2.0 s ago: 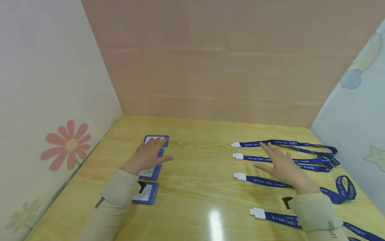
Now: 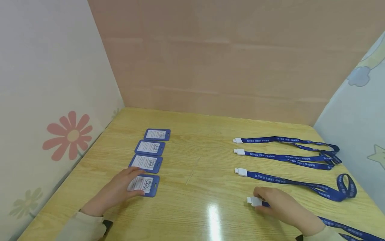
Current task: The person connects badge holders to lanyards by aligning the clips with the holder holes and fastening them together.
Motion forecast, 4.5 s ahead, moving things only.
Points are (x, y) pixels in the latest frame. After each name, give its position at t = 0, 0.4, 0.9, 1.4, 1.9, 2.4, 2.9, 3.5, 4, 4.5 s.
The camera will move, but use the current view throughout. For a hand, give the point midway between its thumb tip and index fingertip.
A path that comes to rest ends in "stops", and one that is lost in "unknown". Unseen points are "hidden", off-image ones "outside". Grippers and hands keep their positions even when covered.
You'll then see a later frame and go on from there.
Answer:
blue lanyard with white clip: (324, 222) (322, 219) (319, 218) (316, 216) (312, 215) (305, 214) (298, 212) (292, 210) (287, 208) (282, 207)
right hand: (260, 210) (253, 202) (241, 197) (235, 195) (229, 196) (222, 197) (216, 197) (210, 195) (206, 196) (200, 196)

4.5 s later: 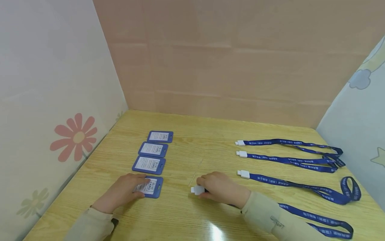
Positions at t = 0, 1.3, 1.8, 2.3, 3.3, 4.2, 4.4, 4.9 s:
blue lanyard with white clip: (285, 208) (270, 202) (263, 200) (259, 198) (252, 197) (245, 194) stops
right hand: (203, 197) (189, 194) (184, 193) (183, 190) (177, 194) (171, 194) stops

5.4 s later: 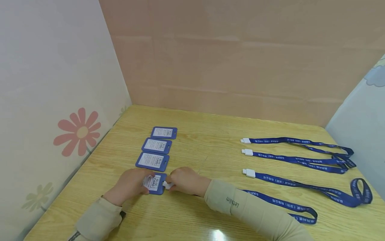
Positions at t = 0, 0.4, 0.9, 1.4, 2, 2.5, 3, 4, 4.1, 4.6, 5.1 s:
blue lanyard with white clip: (250, 193) (251, 193) (252, 192) (254, 193) (256, 193) (254, 192) (253, 192) (233, 195) stops
left hand: (151, 189) (152, 189) (152, 189) (152, 188) (152, 188) (152, 188) (152, 189) (152, 189) (151, 189) (154, 177) (156, 164)
right hand: (172, 192) (171, 192) (170, 192) (170, 192) (171, 193) (170, 192) (176, 194) (253, 176) (253, 177) (257, 178) (255, 174)

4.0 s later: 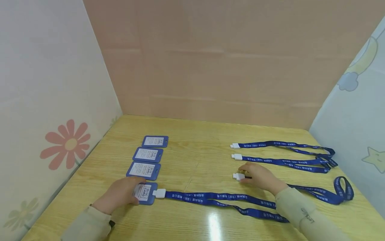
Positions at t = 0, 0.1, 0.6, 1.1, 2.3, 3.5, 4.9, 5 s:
blue lanyard with white clip: (298, 187) (297, 187) (299, 188) (298, 188) (295, 190) (286, 187) (275, 186) (274, 185)
left hand: (143, 198) (142, 198) (145, 185) (147, 172) (144, 174) (146, 174) stops
right hand: (244, 179) (243, 180) (247, 181) (245, 177) (236, 175) (224, 174) (209, 174) (207, 174)

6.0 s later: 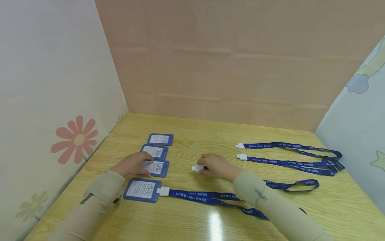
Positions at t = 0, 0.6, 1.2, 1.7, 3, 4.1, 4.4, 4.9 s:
blue lanyard with white clip: (269, 184) (261, 183) (255, 181) (251, 180) (245, 179) (240, 177) (237, 176) (235, 175)
right hand: (201, 172) (193, 172) (190, 173) (186, 172) (181, 174) (177, 174) (174, 174) (172, 174)

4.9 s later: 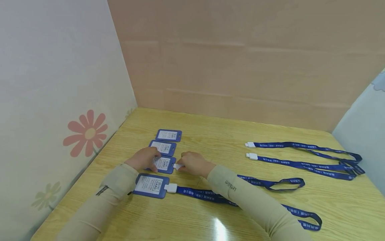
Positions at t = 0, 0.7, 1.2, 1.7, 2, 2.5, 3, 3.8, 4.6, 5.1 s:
blue lanyard with white clip: (247, 179) (242, 175) (238, 171) (236, 167) (235, 167) (235, 167) (236, 172) stops
left hand: (160, 166) (160, 167) (160, 168) (160, 168) (160, 168) (160, 168) (159, 169) (160, 169) (162, 164) (166, 148)
right hand: (179, 171) (179, 171) (179, 171) (178, 171) (178, 171) (178, 171) (197, 162) (256, 157) stops

